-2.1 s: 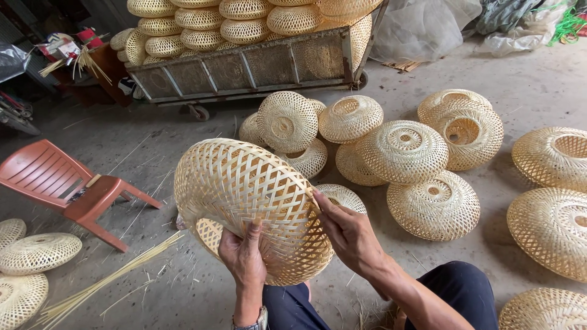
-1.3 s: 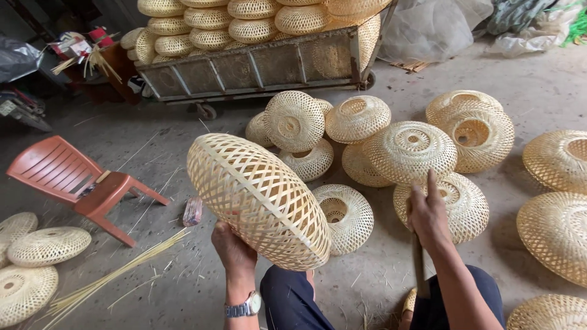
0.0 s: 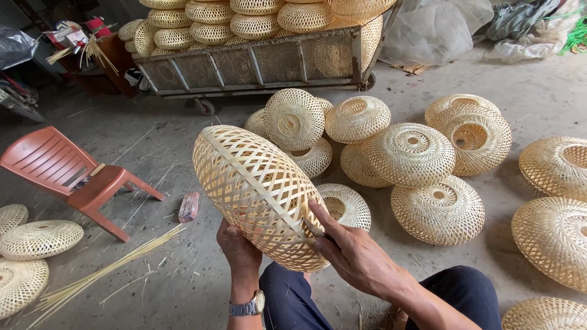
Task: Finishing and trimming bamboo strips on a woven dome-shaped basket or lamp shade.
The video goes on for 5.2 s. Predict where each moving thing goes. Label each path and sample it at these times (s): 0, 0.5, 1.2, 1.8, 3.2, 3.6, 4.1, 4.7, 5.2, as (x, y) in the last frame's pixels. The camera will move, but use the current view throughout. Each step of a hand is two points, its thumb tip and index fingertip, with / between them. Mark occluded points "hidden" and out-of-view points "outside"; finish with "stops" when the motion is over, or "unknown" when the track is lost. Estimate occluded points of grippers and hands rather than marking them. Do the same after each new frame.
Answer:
woven bamboo lamp shade: (261, 198) (265, 193) (273, 190) (298, 206) (300, 189) (287, 183) (273, 192) (277, 189) (288, 203)
wooden-handled knife: (353, 268) (385, 234) (389, 219) (405, 217) (365, 266) (367, 262) (401, 239) (350, 277) (389, 231)
left hand: (231, 230)/(245, 205) (236, 224)/(246, 201) (254, 203)/(257, 189) (259, 194)/(275, 191) (249, 193)/(271, 179) (242, 200)/(258, 184) (225, 218)/(246, 198) (268, 227)/(257, 211) (231, 209)/(255, 192)
right hand: (314, 244)/(312, 198) (339, 230)/(312, 206) (344, 213)/(332, 192) (346, 214)/(329, 191) (338, 251)/(339, 202) (334, 237)/(330, 206) (380, 219)/(383, 196) (313, 261)/(311, 212) (334, 236)/(305, 222)

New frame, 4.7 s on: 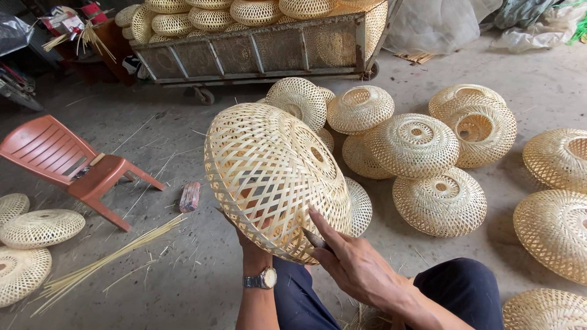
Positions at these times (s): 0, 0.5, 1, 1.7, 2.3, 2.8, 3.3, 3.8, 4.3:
woven bamboo lamp shade: (278, 182) (289, 196) (296, 190) (289, 190) (281, 187) (276, 184) (273, 190) (283, 194) (285, 196)
wooden-handled knife: (353, 270) (393, 224) (378, 253) (369, 262) (373, 274) (363, 267) (423, 261) (373, 271) (375, 268)
left hand: (270, 219)/(258, 203) (232, 202)/(256, 184) (256, 207)/(265, 192) (233, 206)/(256, 187) (230, 201)/(247, 182) (232, 203)/(245, 186) (224, 203)/(240, 188) (227, 201)/(245, 183) (227, 201)/(250, 184)
right hand: (315, 254)/(313, 205) (337, 229)/(307, 214) (346, 236)/(343, 194) (334, 239)/(327, 205) (340, 254)/(343, 214) (325, 242)/(325, 208) (411, 214)/(414, 192) (345, 249)/(349, 211) (345, 240)/(340, 212)

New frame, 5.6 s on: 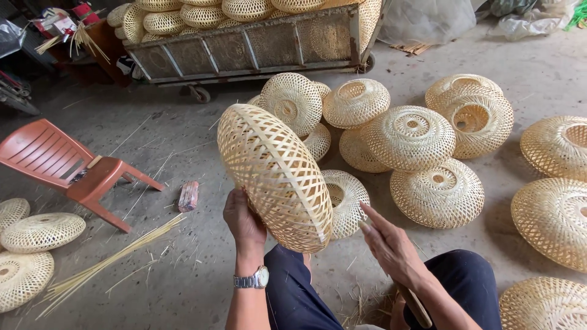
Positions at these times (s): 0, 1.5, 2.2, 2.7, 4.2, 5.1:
woven bamboo lamp shade: (275, 178) (251, 186) (267, 190) (251, 195) (283, 195) (264, 197)
wooden-handled knife: (397, 273) (366, 265) (371, 217) (351, 287) (389, 213) (370, 243)
left hand: (237, 189)/(247, 184) (210, 184)/(218, 175) (235, 185)/(242, 184) (230, 185)/(230, 181) (228, 203)/(250, 189) (213, 217)/(239, 199)
right hand: (364, 226)/(364, 200) (331, 238)/(329, 211) (315, 224)/(302, 179) (299, 307)/(278, 292) (355, 188)/(352, 163) (341, 227)/(343, 191)

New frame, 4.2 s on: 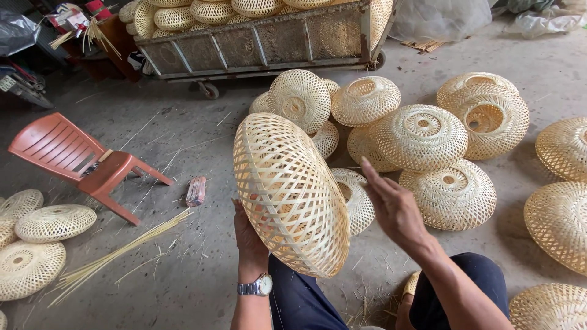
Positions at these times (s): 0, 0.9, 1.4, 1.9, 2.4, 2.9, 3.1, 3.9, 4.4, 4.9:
woven bamboo lamp shade: (291, 194) (271, 195) (271, 193) (268, 201) (274, 212) (261, 209) (260, 204) (274, 210) (258, 204) (264, 194)
wooden-handled knife: (399, 215) (378, 245) (366, 248) (367, 246) (370, 257) (372, 252) (392, 238) (389, 237) (376, 264) (373, 266)
left hand: (235, 201)/(257, 187) (221, 214)/(247, 197) (223, 215)/(242, 203) (265, 240)/(260, 225) (273, 259)/(272, 245) (259, 215)/(247, 201) (263, 216)/(249, 198) (274, 217)/(262, 198) (281, 204)/(264, 210) (229, 198)/(233, 190)
right hand: (364, 189)/(361, 164) (349, 228)/(352, 192) (334, 229)/(334, 197) (319, 224)/(332, 179) (326, 241)/(333, 194) (340, 230)/(341, 195) (337, 231)/(333, 185) (337, 231)/(324, 198) (321, 264)/(298, 244) (342, 251)/(336, 213)

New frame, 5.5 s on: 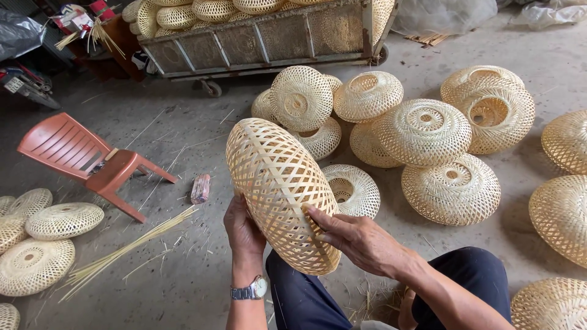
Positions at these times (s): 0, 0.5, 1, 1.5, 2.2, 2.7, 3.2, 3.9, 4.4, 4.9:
woven bamboo lamp shade: (283, 195) (280, 194) (262, 178) (258, 188) (254, 191) (255, 197) (276, 202) (267, 196) (244, 192) (241, 194)
wooden-handled knife: (365, 248) (400, 257) (406, 291) (404, 307) (405, 275) (371, 236) (380, 231) (381, 245) (382, 236) (344, 262)
left hand: (238, 196)/(250, 187) (220, 199)/(245, 181) (208, 201)/(230, 182) (207, 203)/(227, 183) (214, 198)/(222, 186) (262, 217)/(258, 204) (243, 232)/(266, 213) (265, 190)/(270, 187) (262, 179)/(269, 175) (240, 158)/(246, 152)
right hand: (323, 240)/(309, 206) (383, 205)/(378, 192) (392, 260)/(386, 257) (382, 279)/(379, 275) (376, 248)/(377, 240) (331, 218)/(341, 187) (333, 230)/(345, 173) (353, 212)/(351, 189) (352, 212)/(351, 194) (315, 246)/(318, 208)

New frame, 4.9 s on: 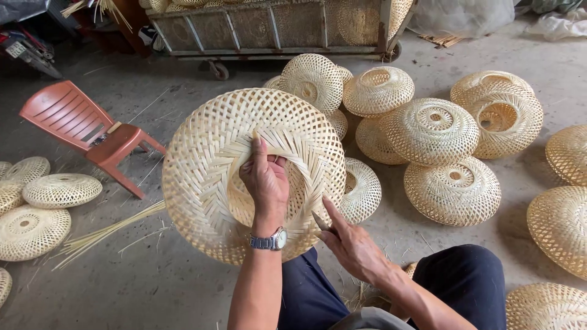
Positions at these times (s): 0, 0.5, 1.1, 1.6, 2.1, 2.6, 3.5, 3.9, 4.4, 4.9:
woven bamboo lamp shade: (254, 176) (249, 188) (255, 189) (259, 191) (267, 188) (263, 177) (267, 181) (281, 189) (287, 194) (288, 183)
wooden-handled knife: (350, 252) (343, 244) (377, 239) (352, 246) (368, 253) (402, 275) (385, 244) (379, 248) (385, 258) (383, 275)
left hand: (256, 140)/(262, 134) (248, 142)/(253, 137) (243, 147)/(249, 144) (249, 148)/(253, 145) (271, 145)/(276, 147) (265, 151)/(267, 155) (298, 209)/(296, 186) (310, 235)/(309, 215) (242, 197)/(268, 184) (270, 173)/(266, 162)
right hand: (323, 235)/(329, 198) (315, 226)/(314, 191) (354, 208)/(354, 182) (320, 235)/(312, 202) (327, 251)/(304, 233) (381, 226)/(383, 202) (342, 214)/(362, 175) (339, 234)/(357, 179) (349, 247)/(369, 197) (350, 250)/(373, 208)

